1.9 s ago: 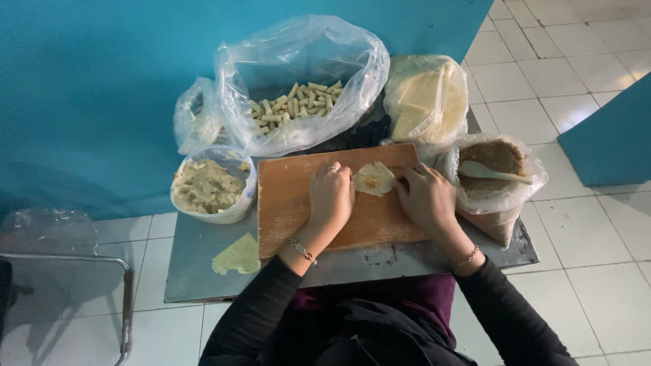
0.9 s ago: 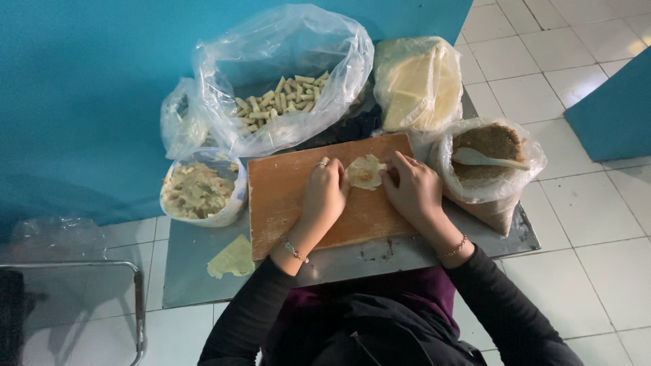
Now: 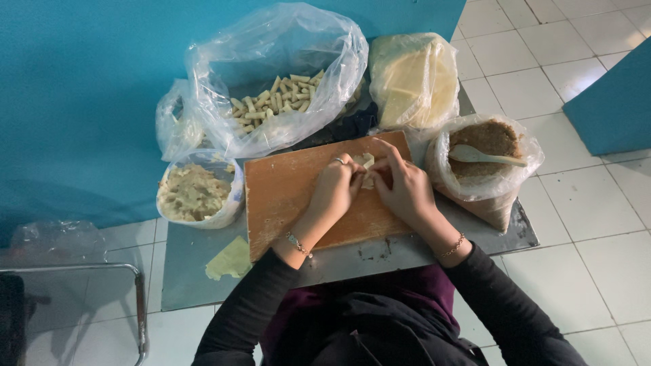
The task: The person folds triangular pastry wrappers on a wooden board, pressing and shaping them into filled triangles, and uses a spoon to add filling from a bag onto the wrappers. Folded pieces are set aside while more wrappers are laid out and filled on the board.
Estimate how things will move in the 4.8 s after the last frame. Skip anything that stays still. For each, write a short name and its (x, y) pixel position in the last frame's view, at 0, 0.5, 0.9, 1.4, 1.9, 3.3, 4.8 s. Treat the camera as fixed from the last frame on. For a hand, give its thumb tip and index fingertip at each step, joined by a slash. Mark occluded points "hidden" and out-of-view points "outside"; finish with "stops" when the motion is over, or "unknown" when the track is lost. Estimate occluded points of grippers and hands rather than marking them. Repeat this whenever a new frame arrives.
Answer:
pastry wrapper with filling: (366, 171) (365, 172) (365, 168) (367, 165) (368, 166) (365, 160) (363, 154)
left hand: (361, 176)/(361, 173) (357, 193)/(366, 174) (357, 183)/(365, 173) (368, 179)/(370, 174) (363, 174)/(359, 164) (351, 172)/(353, 172) (347, 165)/(357, 150)
right hand: (373, 174)/(377, 139) (380, 173)/(378, 139) (370, 193)/(366, 147) (380, 175)/(375, 169) (377, 173)/(377, 164) (376, 174)/(369, 172) (378, 171)/(366, 148)

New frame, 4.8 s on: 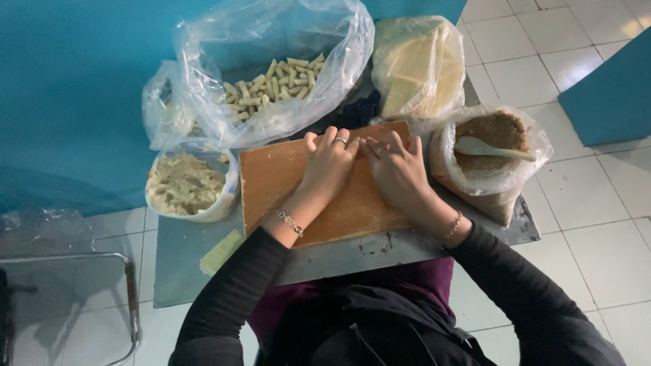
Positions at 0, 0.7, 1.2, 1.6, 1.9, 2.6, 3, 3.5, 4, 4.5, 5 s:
triangular pastry wrapper: (222, 253) (222, 253) (222, 253) (222, 253) (234, 254) (250, 242) (331, 213) (337, 213) (344, 216) stops
left hand: (345, 155)/(355, 139) (343, 145)/(352, 130) (264, 198)/(267, 175) (233, 247)/(214, 230) (234, 243)/(225, 236) (254, 234)/(244, 227) (323, 217)/(319, 197) (318, 216)/(311, 206) (361, 151)/(358, 149) (411, 83)/(407, 84) (397, 69)/(391, 69)
right hand: (377, 162)/(365, 137) (382, 149)/(365, 134) (373, 138)/(355, 115) (290, 104)/(283, 90) (266, 123)/(250, 88) (308, 242)/(300, 210) (352, 206)/(355, 197) (354, 199)/(357, 188) (425, 105)/(432, 103) (460, 83)/(462, 76) (412, 100)/(415, 98)

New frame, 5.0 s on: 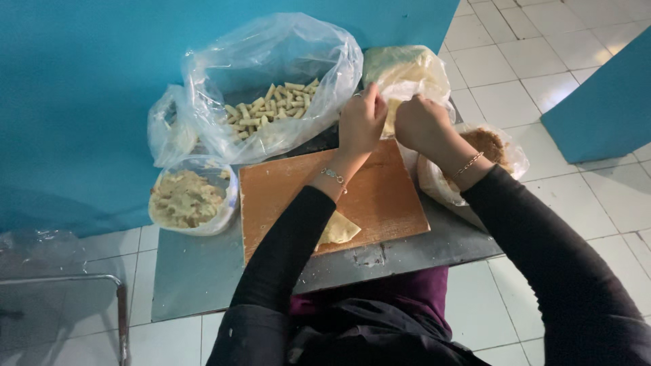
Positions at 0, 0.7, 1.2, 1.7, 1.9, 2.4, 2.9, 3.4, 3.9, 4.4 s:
stack of pastry wrappers: hidden hidden (417, 127) (487, 140) (489, 137) (411, 142) (317, 182) (302, 222) (320, 231) (324, 232)
left hand: (386, 92)/(381, 92) (394, 112)/(388, 101) (384, 97)/(389, 83) (400, 129)/(394, 131) (404, 133)/(403, 132) (404, 129)/(410, 110) (284, 232)/(306, 156) (286, 235)/(300, 209) (309, 249)/(307, 218) (309, 249)/(313, 218)
right hand: (401, 121)/(404, 119) (382, 130)/(385, 121) (419, 147)/(439, 110) (491, 160)/(533, 118) (493, 157)/(530, 112) (420, 163)/(435, 120) (332, 186)/(322, 165) (315, 248)/(316, 229) (337, 251)/(333, 239) (344, 254)/(340, 243)

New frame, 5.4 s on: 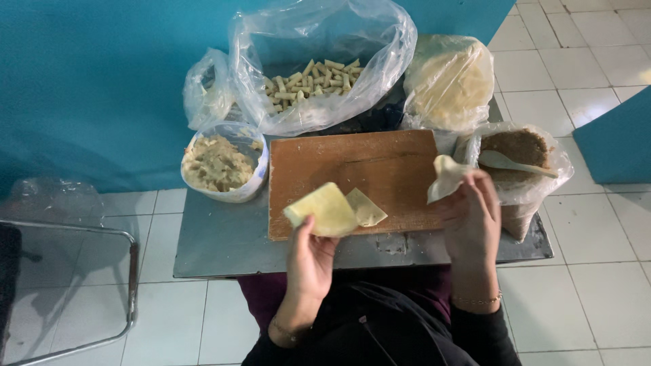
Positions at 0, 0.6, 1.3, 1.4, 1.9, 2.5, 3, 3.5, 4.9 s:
stack of pastry wrappers: (321, 210) (305, 209) (344, 214) (346, 215) (355, 228) (334, 217) (336, 216) (352, 218) (307, 218)
triangular pastry wrapper: (447, 178) (410, 200) stops
triangular pastry wrapper: hidden hidden hidden hidden (371, 217) (405, 130) (376, 165) stops
left hand: (305, 220)/(315, 209) (291, 221)/(295, 204) (339, 241)/(335, 208) (347, 242)/(336, 204) (352, 245)/(349, 206) (321, 231)/(327, 217) (326, 231)/(330, 212) (346, 235)/(343, 205) (287, 226)/(295, 207)
right hand: (467, 178)/(457, 170) (408, 218)/(411, 211) (352, 242)/(358, 223) (356, 244)/(360, 226) (384, 226)/(383, 222) (407, 152)/(406, 142) (391, 178)/(389, 171) (362, 243)/(369, 225) (394, 156)/(392, 160)

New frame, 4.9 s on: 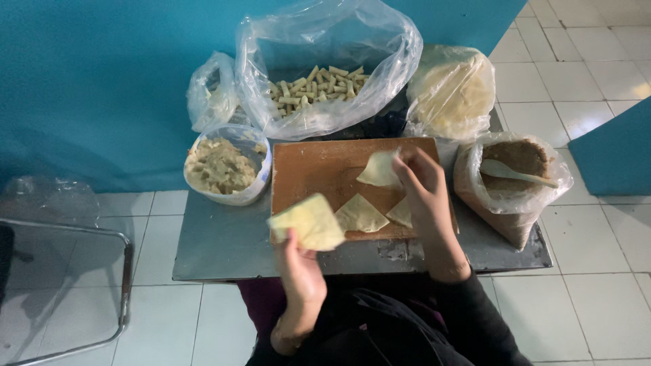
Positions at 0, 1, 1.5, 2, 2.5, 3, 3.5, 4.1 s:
stack of pastry wrappers: (307, 223) (303, 214) (350, 223) (350, 222) (352, 224) (305, 220) (227, 219) (235, 227)
triangular pastry wrapper: (384, 166) (320, 172) stops
triangular pastry wrapper: hidden hidden hidden hidden (364, 237) (409, 187) (301, 213) (306, 219)
left hand: (287, 230)/(295, 212) (287, 226)/(291, 211) (335, 241)/(336, 205) (337, 240)/(346, 209) (360, 240)/(338, 205) (298, 225)/(291, 191) (215, 225)/(200, 208) (237, 223)/(220, 215)
right hand: (396, 162)/(393, 166) (362, 194)/(356, 178) (356, 252)/(365, 241) (358, 252)/(366, 238) (373, 242)/(370, 235) (425, 183)/(416, 181) (310, 233)/(306, 230) (358, 212)/(351, 196)

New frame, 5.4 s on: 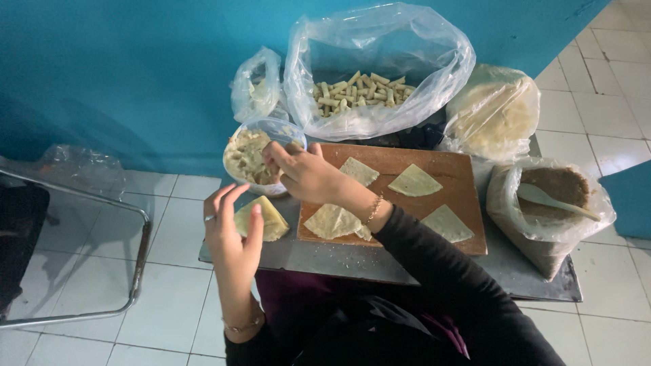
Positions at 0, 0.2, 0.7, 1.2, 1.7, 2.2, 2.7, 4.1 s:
left hand: (256, 206)/(246, 187) (264, 207)/(264, 198) (333, 244)/(336, 220) (331, 242)/(334, 223) (328, 242)/(327, 230) (329, 241)/(333, 224) (378, 259)/(382, 230) (375, 259)/(377, 236)
right hand: (286, 176)/(267, 157) (313, 180)/(300, 177) (352, 230)/(334, 196) (359, 226)/(338, 196) (346, 236)/(335, 220) (398, 215)/(374, 192) (398, 244)/(394, 213) (385, 251)/(381, 208)

